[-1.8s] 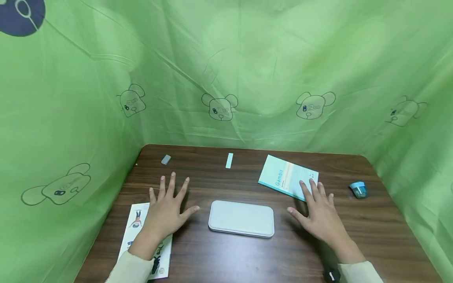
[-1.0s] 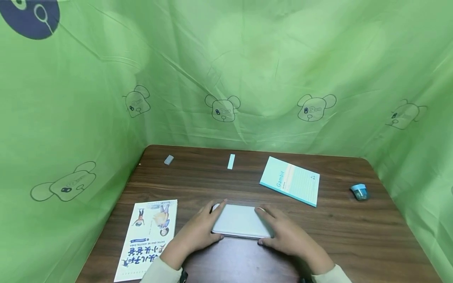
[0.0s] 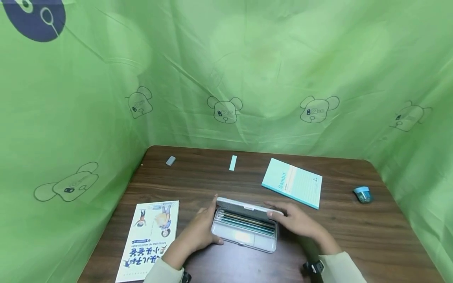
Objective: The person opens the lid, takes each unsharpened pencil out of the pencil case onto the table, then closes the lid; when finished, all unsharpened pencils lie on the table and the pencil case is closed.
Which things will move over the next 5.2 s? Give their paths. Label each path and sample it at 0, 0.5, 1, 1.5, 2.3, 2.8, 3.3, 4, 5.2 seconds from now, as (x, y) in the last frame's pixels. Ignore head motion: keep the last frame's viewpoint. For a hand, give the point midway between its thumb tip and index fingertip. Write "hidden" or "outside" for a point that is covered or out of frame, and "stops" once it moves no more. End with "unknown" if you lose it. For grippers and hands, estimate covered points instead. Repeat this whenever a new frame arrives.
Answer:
teal pencil: hidden hidden hidden (245, 228) (247, 227) (314, 226) (318, 230) stops
left hand: (218, 220) (220, 228) (224, 229) (223, 228) (223, 232) stops
right hand: (266, 207) (269, 187) (271, 187) (260, 230) (263, 234) (328, 237) (329, 240) (308, 227) (257, 236)

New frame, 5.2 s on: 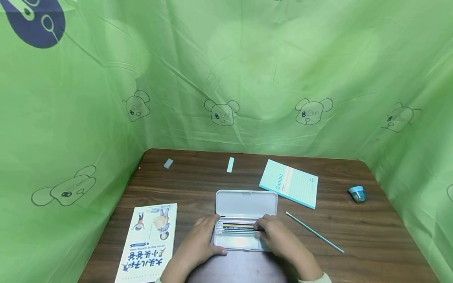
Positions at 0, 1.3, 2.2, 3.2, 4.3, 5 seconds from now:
dark green pencil: (246, 226) (316, 226) (316, 229) stops
dark green pencil: hidden hidden hidden (246, 228) (264, 224) (314, 228)
right hand: (255, 237) (325, 234) (321, 233) (259, 236) (279, 234) (329, 243)

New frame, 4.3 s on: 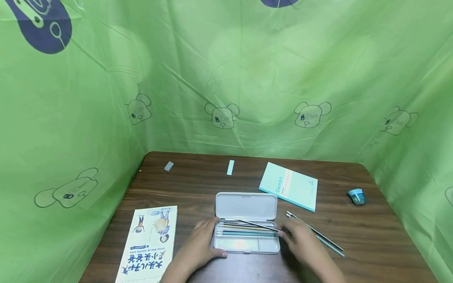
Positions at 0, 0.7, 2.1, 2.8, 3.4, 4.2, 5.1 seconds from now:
dark green pencil: (264, 226) (314, 231) stops
light blue pencil: (246, 233) (246, 233) (246, 233) (246, 233) (246, 233) (246, 233) (284, 219)
right hand: (279, 236) (328, 245) (318, 244) (263, 234) (261, 238) (261, 241) (301, 231)

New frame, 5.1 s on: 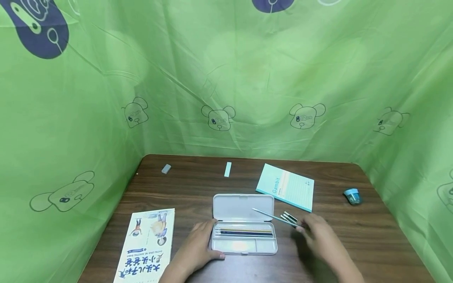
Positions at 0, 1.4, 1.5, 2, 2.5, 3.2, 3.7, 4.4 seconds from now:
light blue pencil: (280, 219) (312, 227) stops
right hand: (298, 231) (330, 241) (330, 241) (318, 232) (266, 238) (257, 239) stops

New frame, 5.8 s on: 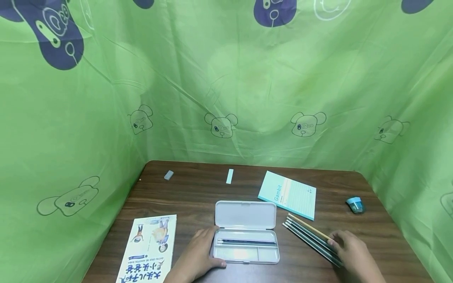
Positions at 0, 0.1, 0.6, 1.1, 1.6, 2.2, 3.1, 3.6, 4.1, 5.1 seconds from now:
dark blue pencil: (246, 241) (246, 241) (246, 241) (246, 241) (246, 241) (246, 241) (247, 242) (280, 229) (314, 239) (308, 249)
right hand: (331, 243) (330, 243) (329, 244) (318, 237) (261, 248) (260, 249) (261, 247) (295, 237) (332, 253) (322, 264)

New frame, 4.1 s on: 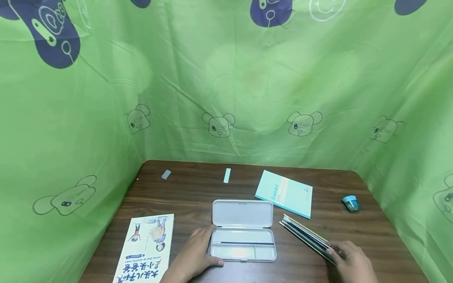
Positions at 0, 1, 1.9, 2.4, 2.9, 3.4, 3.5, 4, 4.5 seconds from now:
dark blue pencil: (310, 237) (304, 247) stops
dark blue pencil: (244, 243) (244, 243) (244, 243) (244, 243) (244, 241) (274, 231) (284, 228) (313, 228) (312, 228)
right hand: (328, 250) (318, 261) (256, 247) (257, 250) (257, 250) (288, 242) (298, 241) (326, 240) (325, 239)

